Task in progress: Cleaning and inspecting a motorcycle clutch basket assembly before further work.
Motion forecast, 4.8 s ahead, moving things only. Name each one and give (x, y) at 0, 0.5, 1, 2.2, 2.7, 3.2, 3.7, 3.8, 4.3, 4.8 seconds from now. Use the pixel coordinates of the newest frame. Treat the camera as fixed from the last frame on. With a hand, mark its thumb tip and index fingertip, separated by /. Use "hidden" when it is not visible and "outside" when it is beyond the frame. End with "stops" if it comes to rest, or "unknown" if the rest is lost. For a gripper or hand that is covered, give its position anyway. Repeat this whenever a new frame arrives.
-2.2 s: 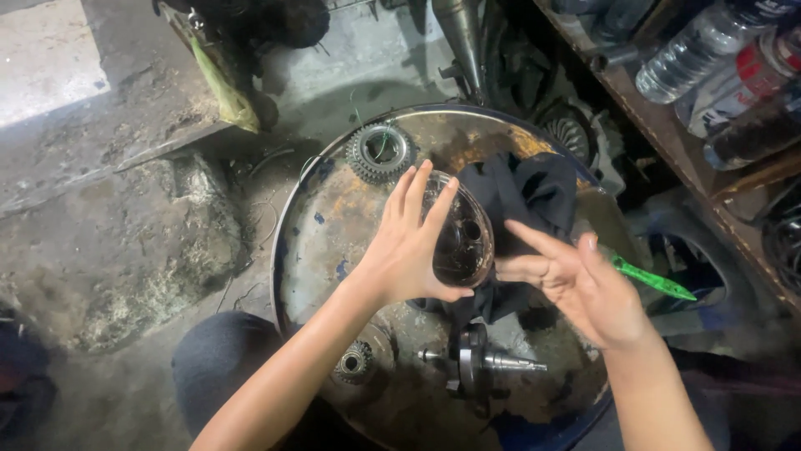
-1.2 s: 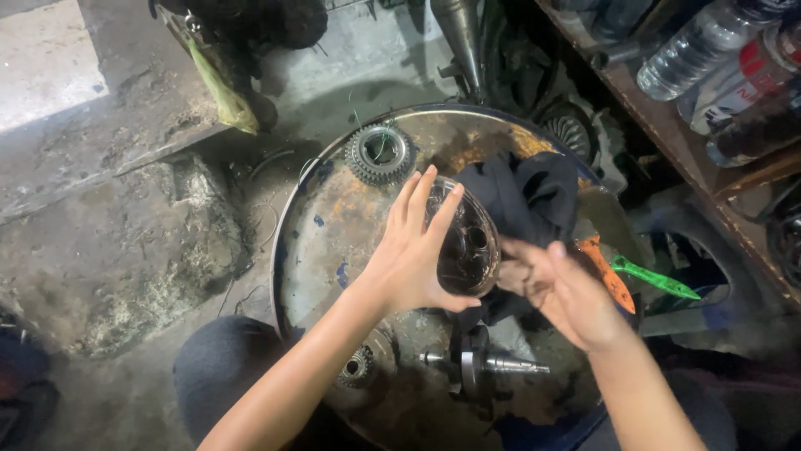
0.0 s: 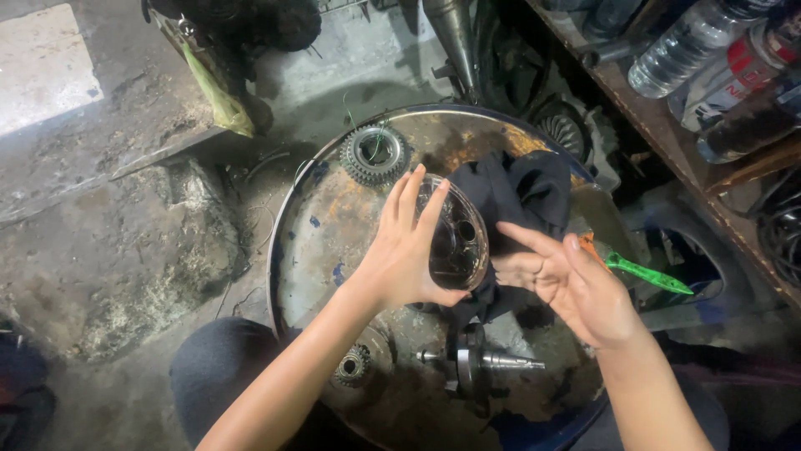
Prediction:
round dark metal clutch plate: (451, 234) (451, 240) (459, 242) (443, 233) (444, 236) (440, 230) (454, 250) (455, 251) (468, 269) (450, 243)
left hand: (462, 300)/(444, 182) (467, 304)/(447, 185) (474, 313)/(452, 186) (467, 298)/(430, 175) (468, 300)/(434, 175) (468, 299)/(430, 170) (472, 320)/(450, 187) (472, 321)/(452, 187) (472, 344)/(473, 210) (464, 315)/(445, 185)
right hand: (579, 237)/(503, 226) (545, 245)/(485, 237) (521, 250)/(475, 257) (599, 248)/(493, 221) (584, 250)/(487, 214) (588, 267)/(489, 211) (587, 257)/(493, 207) (588, 256)/(493, 207) (580, 248)/(491, 207) (600, 250)/(497, 208)

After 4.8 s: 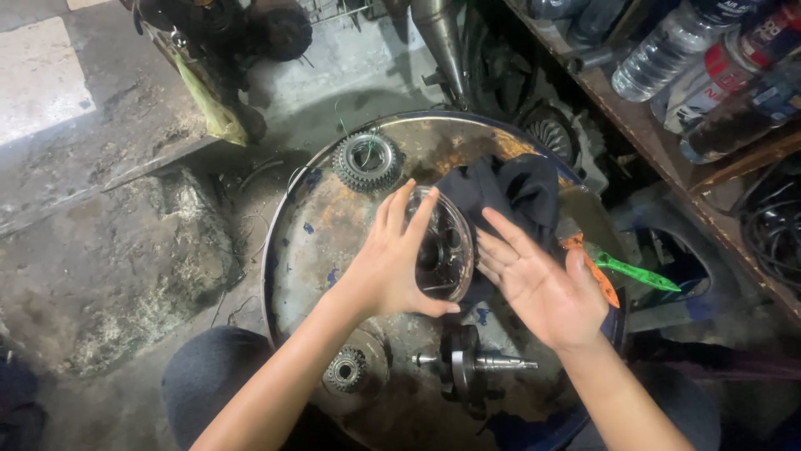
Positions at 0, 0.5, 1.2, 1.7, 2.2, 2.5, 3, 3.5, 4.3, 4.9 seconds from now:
round dark metal clutch plate: (441, 247) (456, 269) (460, 283) (408, 229) (403, 223) (402, 218) (406, 219) (411, 221) (414, 227) (432, 246)
left hand: (455, 317)/(434, 190) (468, 342)/(459, 209) (478, 363)/(449, 207) (400, 238)/(399, 174) (390, 219)/(397, 180) (388, 220)/(400, 176) (397, 223)/(397, 175) (403, 228)/(395, 179) (401, 223)/(400, 185) (434, 264)/(408, 189)
right hand: (583, 249)/(484, 211) (568, 249)/(477, 212) (500, 255)/(466, 235) (478, 305)/(443, 248) (488, 330)/(444, 255) (513, 268)/(447, 243) (529, 230)/(453, 230) (500, 240)/(452, 236) (451, 302)/(447, 281) (458, 305)/(462, 302)

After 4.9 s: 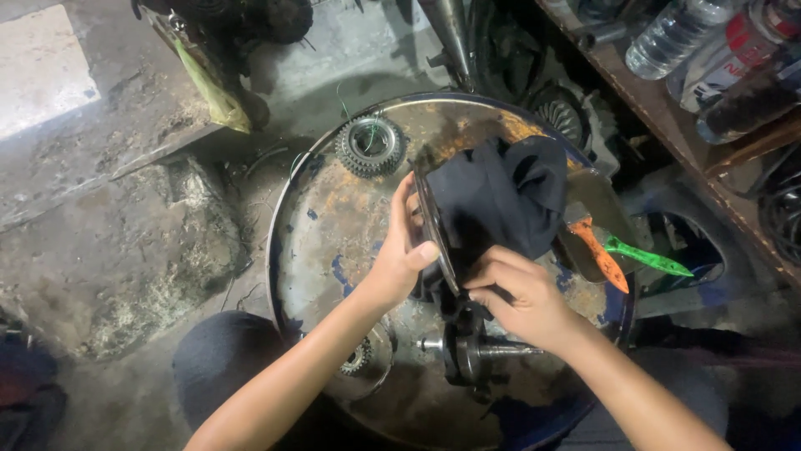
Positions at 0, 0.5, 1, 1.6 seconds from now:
left hand: (437, 249)/(411, 173) (466, 281)/(422, 179) (474, 294)/(421, 172) (406, 247)/(428, 172)

